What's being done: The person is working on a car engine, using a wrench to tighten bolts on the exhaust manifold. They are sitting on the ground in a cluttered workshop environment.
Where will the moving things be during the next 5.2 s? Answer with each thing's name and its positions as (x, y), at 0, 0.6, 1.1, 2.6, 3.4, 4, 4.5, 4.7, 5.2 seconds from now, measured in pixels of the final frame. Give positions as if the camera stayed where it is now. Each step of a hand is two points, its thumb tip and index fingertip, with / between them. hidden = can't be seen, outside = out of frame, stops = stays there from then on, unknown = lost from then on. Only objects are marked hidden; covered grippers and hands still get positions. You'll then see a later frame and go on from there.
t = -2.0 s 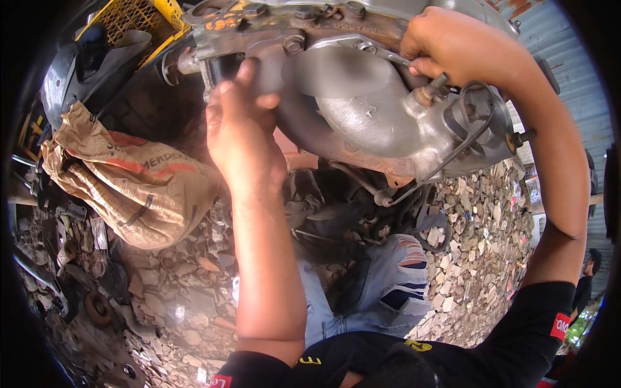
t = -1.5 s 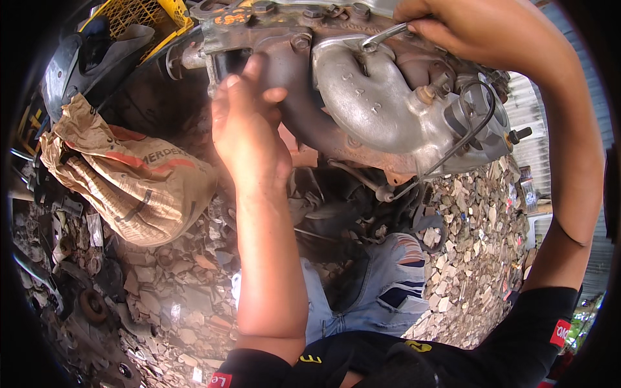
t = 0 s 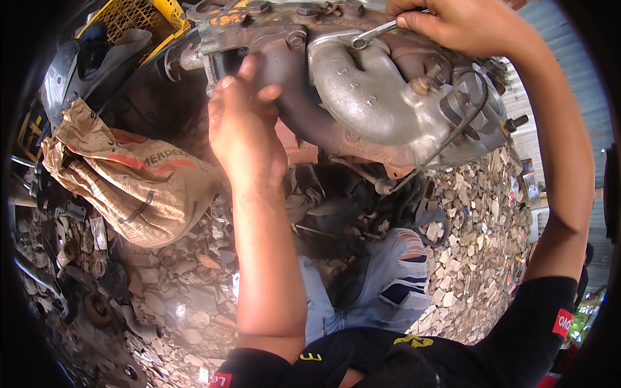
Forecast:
silver combination wrench: (390, 25) (402, 28) (400, 37) (409, 5) (387, 18) (388, 23) (392, 25) (394, 25) (385, 28)
left hand: (224, 79)/(232, 70) (219, 83)/(227, 72) (204, 85)/(210, 79) (208, 86)/(217, 78) (225, 81)/(232, 72) (226, 80)/(232, 71) (223, 81)/(231, 72) stops
right hand: (416, 26)/(409, 26) (447, 16)/(447, 14) (441, 29)/(440, 26) (445, 12)/(439, 9) (418, 8)/(419, 10) (426, 11)/(430, 20) (419, 25)/(411, 25) (430, 26)/(431, 26) (417, 31)/(410, 29)

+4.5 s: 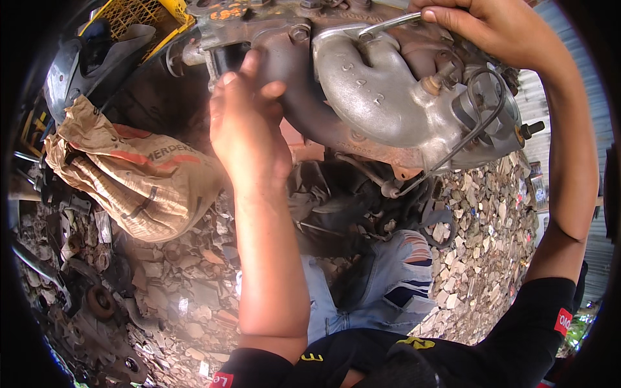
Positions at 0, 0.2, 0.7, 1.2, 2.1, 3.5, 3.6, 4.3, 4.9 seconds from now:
silver combination wrench: (402, 19) (403, 19) (394, 23) (407, 29) (439, 27) (410, 38) (409, 37) (376, 15) outside
small rusty round nut: hidden hidden hidden hidden hidden (251, 60) (253, 60) (271, 55) (258, 59)
left hand: (225, 77)/(233, 67) (220, 77)/(230, 66) (223, 73)/(231, 65) (218, 74)/(227, 65) (201, 75)/(217, 68) (249, 64)/(243, 55) (251, 63)/(245, 53) (264, 58)/(256, 46) (253, 63)/(246, 47)
right hand: (430, 19)/(422, 19) (442, 21)/(442, 22) (427, 26)/(421, 24) (442, 29)/(443, 30) (468, 27)/(452, 12) (434, 38)/(424, 26) (433, 36)/(424, 25) (406, 3)/outside outside

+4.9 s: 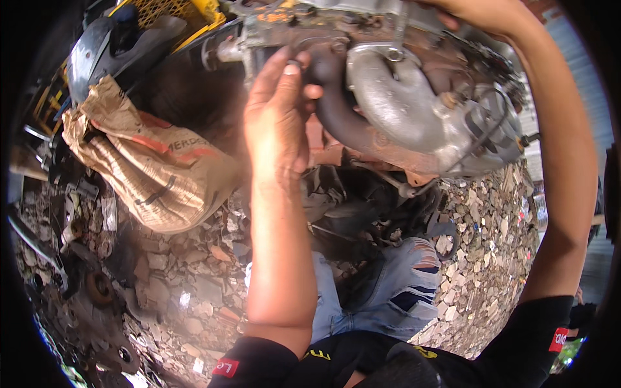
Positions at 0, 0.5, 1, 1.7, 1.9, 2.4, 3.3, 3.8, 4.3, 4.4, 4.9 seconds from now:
silver combination wrench: (402, 21) (398, 24) (424, 30) (431, 44) (435, 49) (424, 29) (394, 14) (426, 26) (438, 40) (431, 37) (356, 30)
left hand: (293, 66)/(284, 50) (280, 72)/(276, 60) (270, 77)/(279, 67) (271, 75)/(281, 68) (272, 74)/(282, 68) (276, 73)/(283, 68) (275, 69)/(282, 68) (275, 72)/(286, 68) (277, 73)/(288, 69) (277, 73)/(288, 69) (271, 74)/(277, 72)
right hand: outside outside (456, 7)/(447, 6) (465, 38)/(460, 44) (468, 44)/(460, 50) (443, 6)/(445, 8) outside outside (464, 32)/(464, 35) (458, 20)/(456, 23) (307, 21)/(317, 2)

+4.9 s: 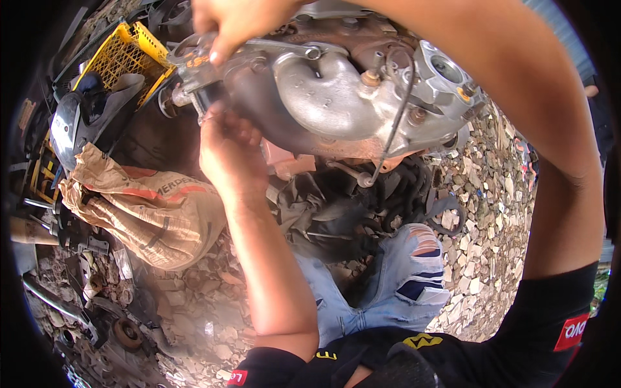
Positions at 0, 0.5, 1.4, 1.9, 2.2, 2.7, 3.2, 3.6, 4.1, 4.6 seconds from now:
silver combination wrench: (270, 46) (341, 17) (351, 24) (300, 32) (276, 44) (345, 24) (333, 24) (269, 43) (276, 45) (357, 26)
dark steel hex nut: (312, 53) (320, 48) (324, 51) (312, 54) (303, 66) (321, 52) (316, 52) stops
right hand: (221, 57)/(230, 34) outside outside (246, 9)/(261, 4) (225, 9)/(231, 9) outside outside (223, 29)/(220, 34) (231, 28)/(223, 28) outside

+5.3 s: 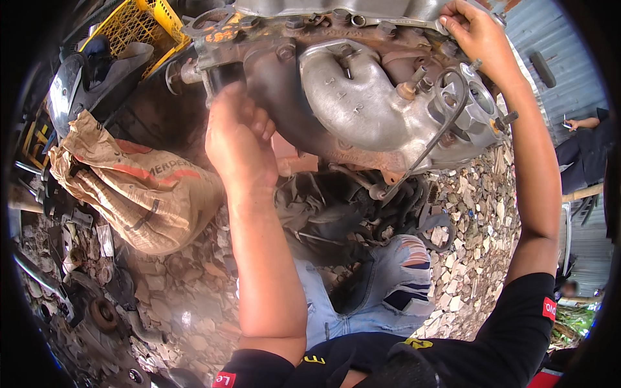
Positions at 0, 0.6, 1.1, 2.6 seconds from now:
right hand: (443, 17)/(444, 9) (366, 55)/(344, 39) (366, 51)/(343, 49) (359, 58)/(356, 49)

